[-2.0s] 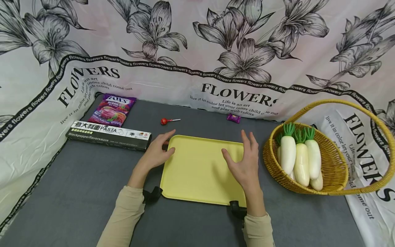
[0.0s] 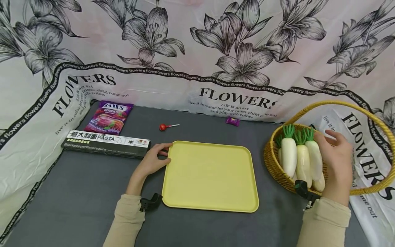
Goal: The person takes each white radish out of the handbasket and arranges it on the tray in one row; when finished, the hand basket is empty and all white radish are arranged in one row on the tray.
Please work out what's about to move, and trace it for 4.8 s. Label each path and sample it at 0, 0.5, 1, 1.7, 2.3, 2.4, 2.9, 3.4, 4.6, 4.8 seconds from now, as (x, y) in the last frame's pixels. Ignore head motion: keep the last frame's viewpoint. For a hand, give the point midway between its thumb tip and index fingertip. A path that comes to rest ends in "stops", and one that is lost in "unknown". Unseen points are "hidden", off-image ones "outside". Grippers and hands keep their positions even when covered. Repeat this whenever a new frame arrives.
white radish with green leaves: (314, 158) (314, 158) (314, 159) (317, 150) (304, 151) (301, 151) (277, 152) (244, 153) (209, 160) (204, 162)
right hand: (322, 131) (327, 145) (320, 151) (322, 143) (312, 143) (309, 143) (289, 143) (256, 142) (216, 150) (211, 151)

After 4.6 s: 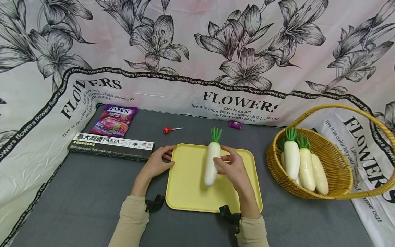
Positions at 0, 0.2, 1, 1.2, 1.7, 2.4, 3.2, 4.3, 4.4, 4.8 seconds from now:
white radish with green leaves: (212, 162) (208, 164) (194, 173) (190, 176) (187, 178) stops
right hand: (220, 152) (215, 153) (200, 161) (196, 163) (192, 165) (196, 165) (194, 165) (234, 150) (240, 147) (267, 136)

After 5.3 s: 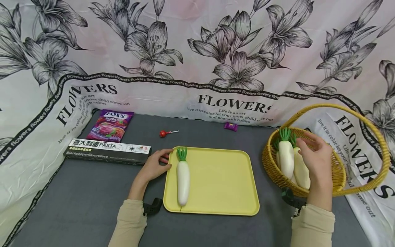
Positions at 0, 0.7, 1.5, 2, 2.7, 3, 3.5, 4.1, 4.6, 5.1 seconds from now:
cream-white radish with green leaves: (300, 167) (300, 167) (300, 167) (302, 159) (284, 155) (271, 155) (248, 159) (231, 164) (217, 168) (206, 173)
right hand: (302, 135) (311, 154) (305, 158) (308, 150) (292, 145) (279, 143) (255, 148) (230, 155) (220, 157) (212, 158)

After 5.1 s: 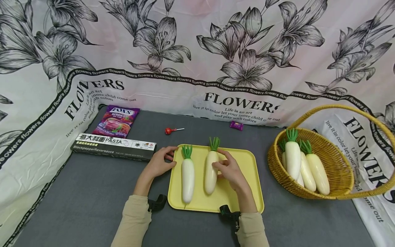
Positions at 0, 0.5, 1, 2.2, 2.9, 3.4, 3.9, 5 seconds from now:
cream-white radish with green leaves: (211, 171) (205, 174) (203, 177) (199, 180) (195, 180) (193, 182) (194, 183) (197, 183)
right hand: (217, 156) (210, 159) (208, 163) (203, 165) (201, 167) (199, 168) (199, 169) (207, 164)

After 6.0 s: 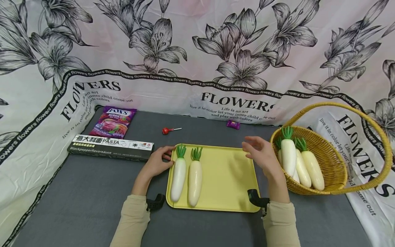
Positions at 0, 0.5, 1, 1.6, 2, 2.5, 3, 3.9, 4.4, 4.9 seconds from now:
white radish with green leaves: (289, 156) (289, 156) (289, 156) (289, 156) (289, 157) (289, 157) (291, 155) (277, 145) (252, 153) (236, 162)
right hand: (246, 140) (274, 132) (297, 132) (304, 138) (295, 144) (293, 144) (296, 140) (282, 130) (259, 138) (244, 146)

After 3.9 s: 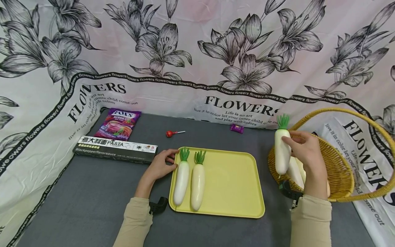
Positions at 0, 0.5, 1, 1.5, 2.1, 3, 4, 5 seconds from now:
white radish with green leaves: (282, 150) (256, 158) (240, 166) (227, 171) (217, 177) (206, 182) stops
right hand: (287, 134) (263, 142) (248, 151) (234, 156) (222, 161) (210, 166) (223, 158) (269, 141)

